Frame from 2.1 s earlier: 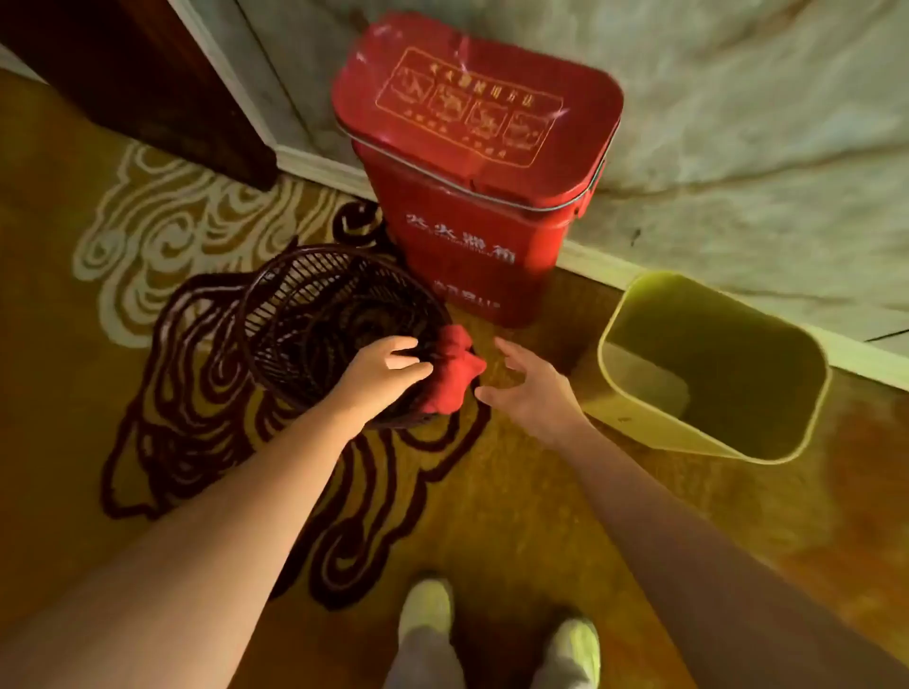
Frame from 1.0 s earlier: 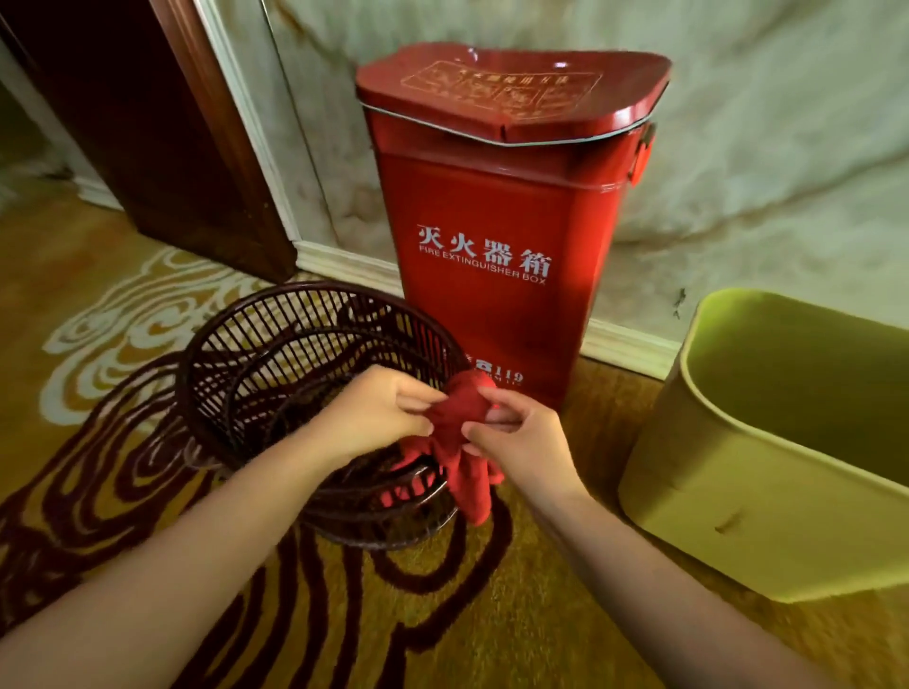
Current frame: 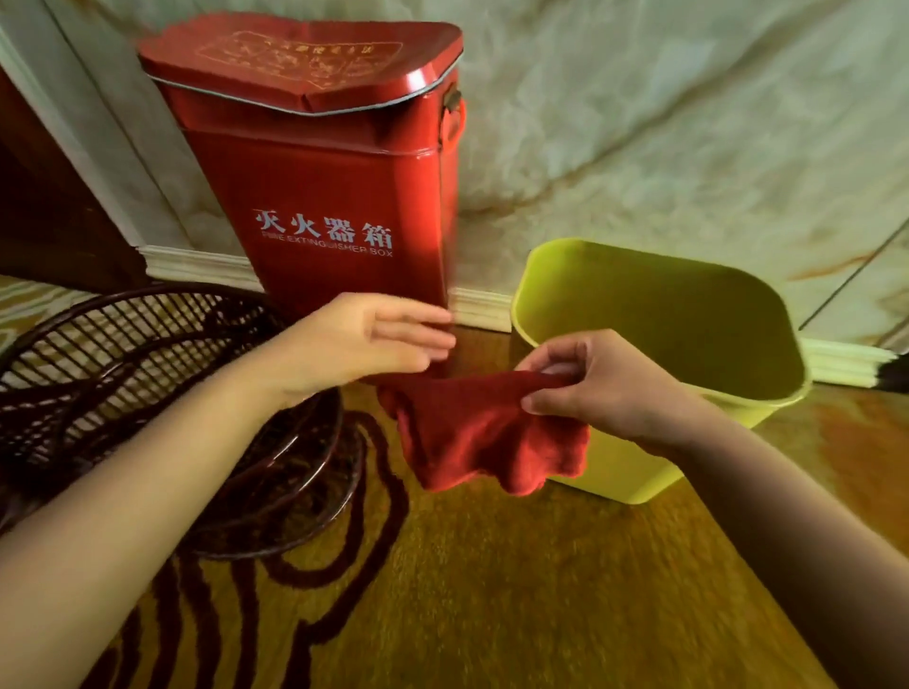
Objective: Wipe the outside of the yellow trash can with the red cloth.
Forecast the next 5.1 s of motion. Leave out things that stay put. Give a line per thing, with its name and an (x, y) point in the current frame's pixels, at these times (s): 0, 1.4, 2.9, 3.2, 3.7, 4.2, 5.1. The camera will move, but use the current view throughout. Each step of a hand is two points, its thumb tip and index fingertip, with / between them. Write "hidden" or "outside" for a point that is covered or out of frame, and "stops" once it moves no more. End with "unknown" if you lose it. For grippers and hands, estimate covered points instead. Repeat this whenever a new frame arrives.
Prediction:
red cloth: (483, 426) (664, 356) (729, 314) (753, 342) (810, 316) (794, 372) (818, 311)
yellow plastic trash can: (656, 362) (574, 386) (614, 371) (619, 370) (650, 364) (638, 327) (662, 324)
left hand: (427, 376)/(457, 323) (529, 318)/(558, 290) (630, 286)/(664, 264) (606, 289)/(627, 249) (719, 278)/(739, 247) (733, 251)/(753, 232) (670, 312)/(703, 310)
right hand: (520, 405)/(512, 389) (592, 354)/(631, 296) (680, 301)/(728, 245) (740, 309)/(758, 269) (759, 288)/(821, 245) (757, 333)/(797, 304) (820, 280)/(835, 243)

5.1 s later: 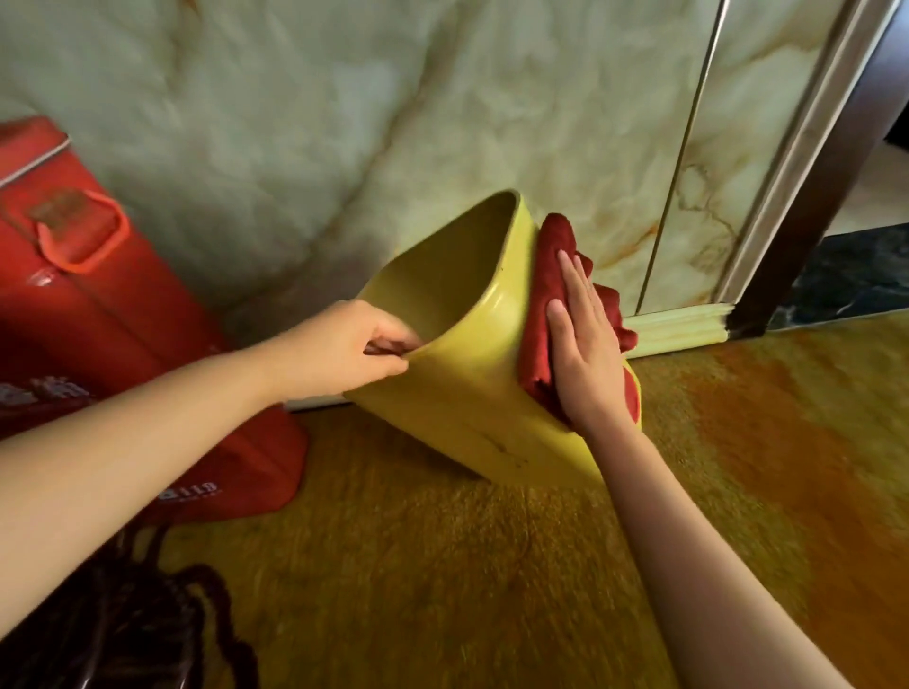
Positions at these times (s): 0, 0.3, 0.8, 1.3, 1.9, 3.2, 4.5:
red cloth: (568, 327) (518, 293) (509, 424) (469, 446) (474, 504) (419, 457) (456, 378)
yellow plastic trash can: (483, 355) (462, 379) (368, 445) (341, 451) (341, 448) (363, 429) (398, 428)
left hand: (412, 379)/(444, 368) (433, 355)/(456, 373) (441, 344)/(447, 351) (303, 402)/(357, 324) (282, 405)/(352, 336) (257, 380)/(271, 373) (341, 344)/(369, 347)
right hand: (555, 293)/(565, 245) (492, 280)/(496, 219) (508, 406)/(522, 358) (438, 422)/(470, 370) (438, 477)/(484, 435) (383, 437)/(415, 377) (422, 365)/(449, 299)

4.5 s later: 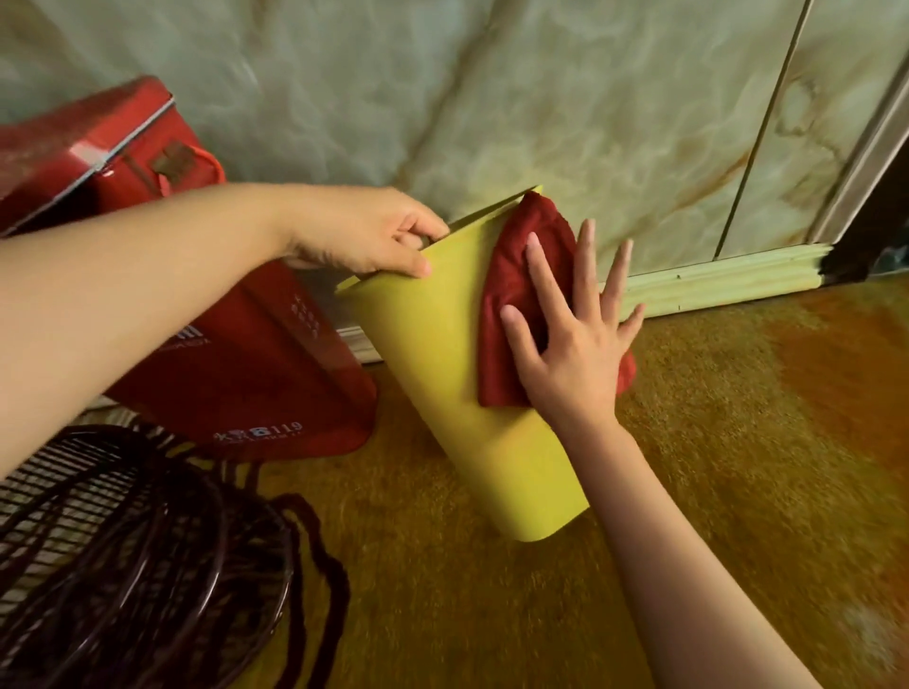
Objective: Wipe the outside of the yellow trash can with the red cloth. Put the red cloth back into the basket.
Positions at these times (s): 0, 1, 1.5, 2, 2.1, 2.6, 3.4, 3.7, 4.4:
red cloth: (540, 313) (551, 424) (606, 398) (547, 423) (548, 436) (573, 542) (261, 583) (81, 581) (177, 558)
yellow plastic trash can: (483, 362) (513, 349) (510, 339) (435, 353) (443, 363) stops
left hand: (430, 280)/(455, 284) (501, 284)/(523, 292) (496, 284)/(468, 275) (489, 364)/(483, 366) (489, 374)/(503, 329) (536, 562)/(514, 495) (207, 550)/(221, 519) outside/(1, 534) (124, 543)/(139, 520)
right hand: (506, 301)/(534, 234) (472, 458)/(471, 401) (584, 390)/(620, 333) (552, 401)/(580, 356) (555, 416)/(582, 367) (570, 502)/(580, 460) (289, 514)/(289, 454) (111, 501)/(116, 439) (169, 480)/(181, 453)

